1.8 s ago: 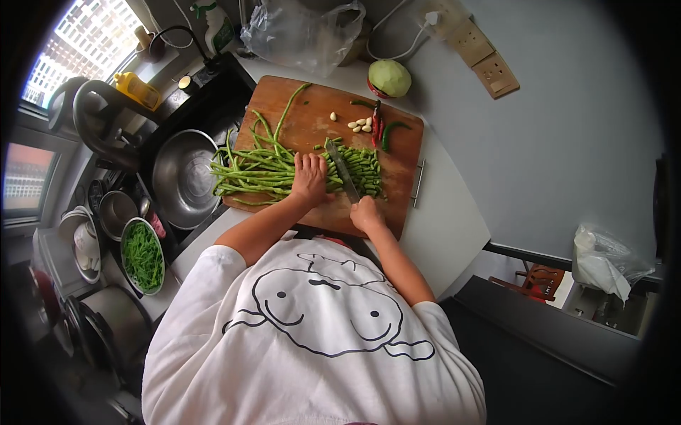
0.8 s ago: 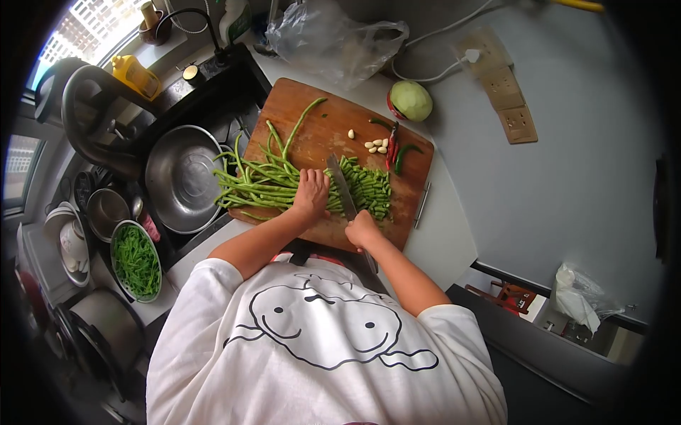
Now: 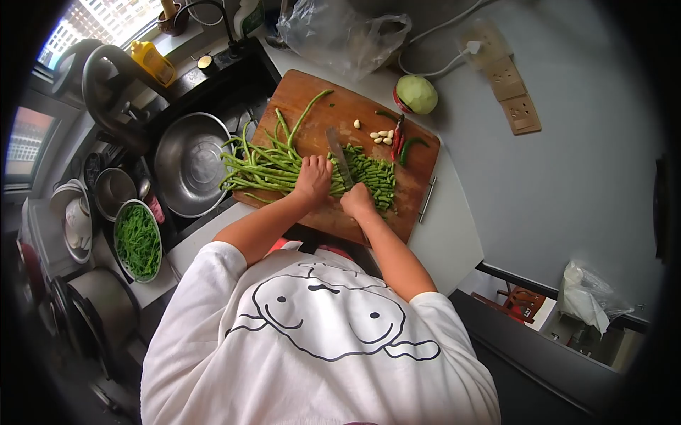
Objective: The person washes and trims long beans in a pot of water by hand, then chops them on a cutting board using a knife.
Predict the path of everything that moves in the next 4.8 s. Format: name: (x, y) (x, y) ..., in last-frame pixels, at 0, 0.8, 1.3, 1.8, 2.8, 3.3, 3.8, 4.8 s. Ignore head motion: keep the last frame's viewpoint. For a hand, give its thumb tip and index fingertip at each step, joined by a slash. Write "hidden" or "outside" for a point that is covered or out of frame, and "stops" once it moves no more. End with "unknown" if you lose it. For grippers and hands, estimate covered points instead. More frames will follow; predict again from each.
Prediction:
steel cleaver knife: (340, 159) (339, 185) (333, 168) (348, 178) (344, 183) (334, 161) (345, 172) (337, 173)
left hand: (330, 200)/(324, 167) (316, 203)/(314, 168) (316, 197)/(314, 168) (325, 177)/(322, 166) (322, 196)/(317, 160) (321, 191)/(315, 160) (328, 188)/(321, 163) (318, 193)/(310, 159)
right hand: (346, 195)/(351, 201) (343, 220)/(347, 233) (335, 199)/(337, 209) (354, 209)/(358, 218) (348, 217)/(355, 224) (336, 195)/(341, 202) (351, 202)/(355, 211) (344, 208)/(349, 219)

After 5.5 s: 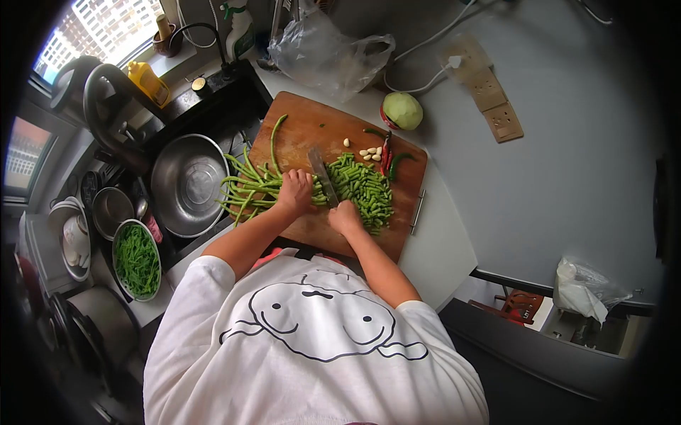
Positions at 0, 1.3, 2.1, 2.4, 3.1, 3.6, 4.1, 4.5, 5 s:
steel cleaver knife: (323, 178) (319, 178) (334, 186) (337, 185) (318, 183) (316, 177) (338, 186) (323, 195) (314, 178)
left hand: (315, 207)/(305, 181) (309, 209)/(303, 176) (322, 209)/(313, 175) (310, 214)/(299, 167) (308, 209)/(300, 182) (310, 208)/(302, 181) (309, 213)/(297, 164) (304, 211)/(297, 175) (305, 205)/(297, 177)
right hand: (332, 209)/(338, 218) (323, 214)/(328, 222) (340, 220)/(343, 229) (343, 220)/(346, 226) (327, 216)/(333, 226) (326, 210)/(332, 214) (342, 219)/(348, 227) (330, 227)/(337, 235) (323, 209)/(328, 215)

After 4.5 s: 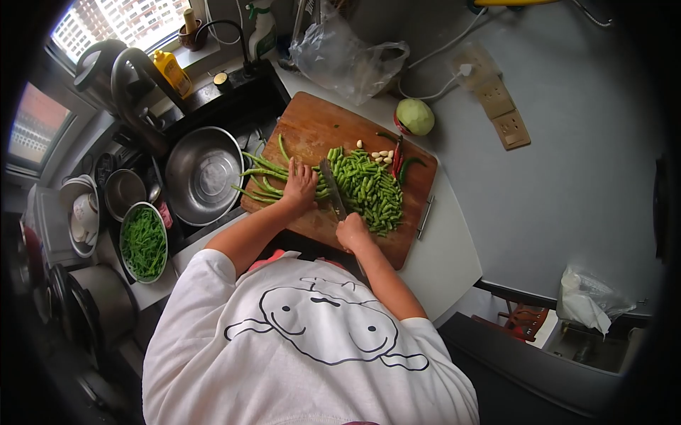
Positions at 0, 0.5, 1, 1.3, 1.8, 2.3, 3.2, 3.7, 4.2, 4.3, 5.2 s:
steel cleaver knife: (334, 191) (326, 175) (327, 172) (339, 173) (329, 187) (315, 169) (366, 190) (372, 196) (343, 190) stops
left hand: (315, 207)/(311, 171) (316, 201)/(310, 173) (317, 196)/(312, 176) (320, 201)/(312, 167) (310, 206)/(303, 170) (308, 193)/(301, 175) (311, 161)/(307, 160) (262, 146)/(258, 138) (313, 213)/(307, 174) (307, 202)/(307, 174) (305, 173)/(308, 168)
right hand: (339, 222)/(345, 232) (333, 205)/(338, 211) (337, 200)/(341, 208) (345, 207)/(348, 214) (339, 220)/(342, 225) (323, 199)/(329, 203) (356, 218)/(357, 231) (362, 224)/(364, 237) (346, 221)/(352, 231) stops

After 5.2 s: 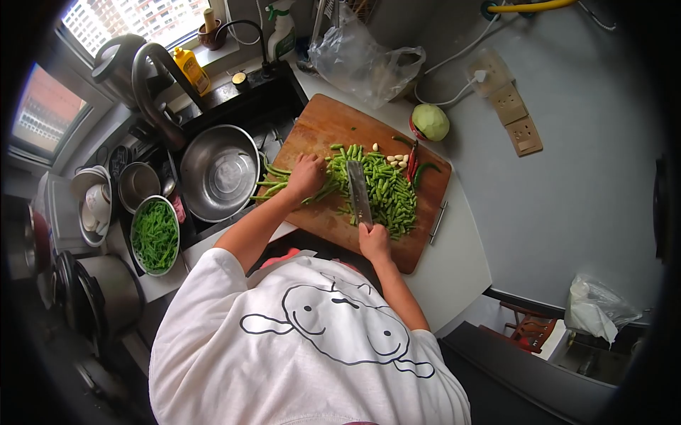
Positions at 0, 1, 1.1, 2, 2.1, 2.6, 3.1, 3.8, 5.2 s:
steel cleaver knife: (360, 194) (332, 185) (332, 183) (341, 174) (341, 175) (331, 188) (328, 178) (331, 174) (328, 183)
left hand: (321, 173)/(324, 169) (319, 198)/(318, 174) (318, 198)/(318, 175) (328, 195)/(329, 172) (331, 195)/(328, 168) (319, 205)/(314, 178) (319, 198)/(316, 184) stops
right hand: (361, 224)/(365, 232) (343, 215)/(350, 220) (344, 212)/(351, 216) (346, 204)/(351, 211) (348, 204)/(354, 209) (340, 217)/(347, 225) (336, 207)/(344, 213) (337, 203)/(344, 211) (336, 211)/(343, 219)

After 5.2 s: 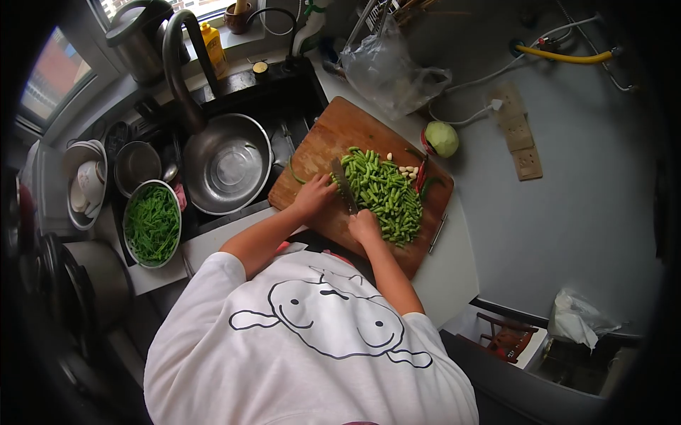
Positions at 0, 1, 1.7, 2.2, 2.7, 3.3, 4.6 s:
steel cleaver knife: (345, 187) (333, 180) (339, 192) (334, 180) (348, 186) (331, 182) (323, 195)
left hand: (330, 199)/(333, 187) (324, 201)/(326, 192) (329, 207)/(330, 190) (325, 198)/(326, 192) (329, 199)/(332, 191) (325, 199)/(327, 193) (308, 204)/(310, 196)
right hand: (351, 216)/(355, 224) (336, 202)/(340, 203) (349, 222)/(354, 227) (343, 211)/(349, 214) (353, 218)/(358, 223) (340, 215)/(346, 218) (332, 223)/(337, 231)

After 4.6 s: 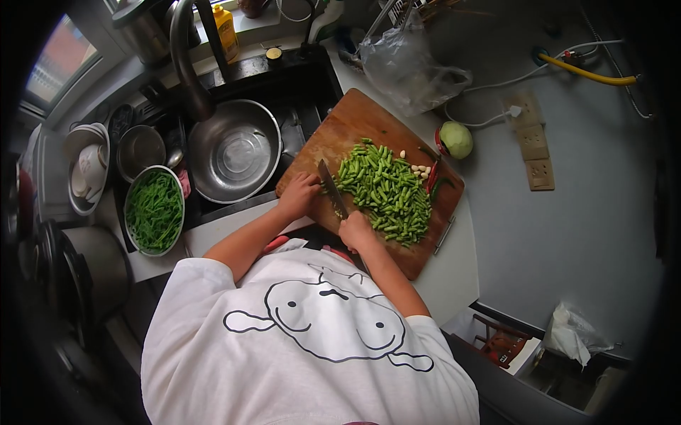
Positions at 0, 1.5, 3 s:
steel cleaver knife: (333, 190) (349, 185) (416, 217)
bunch of long green beans: (318, 186) (335, 184) hidden
left hand: (316, 198)/(320, 191) (333, 193)/(335, 188) (426, 266)/(441, 229)
right hand: (340, 220)/(345, 228) (353, 217)/(358, 226) (432, 258)/(438, 253)

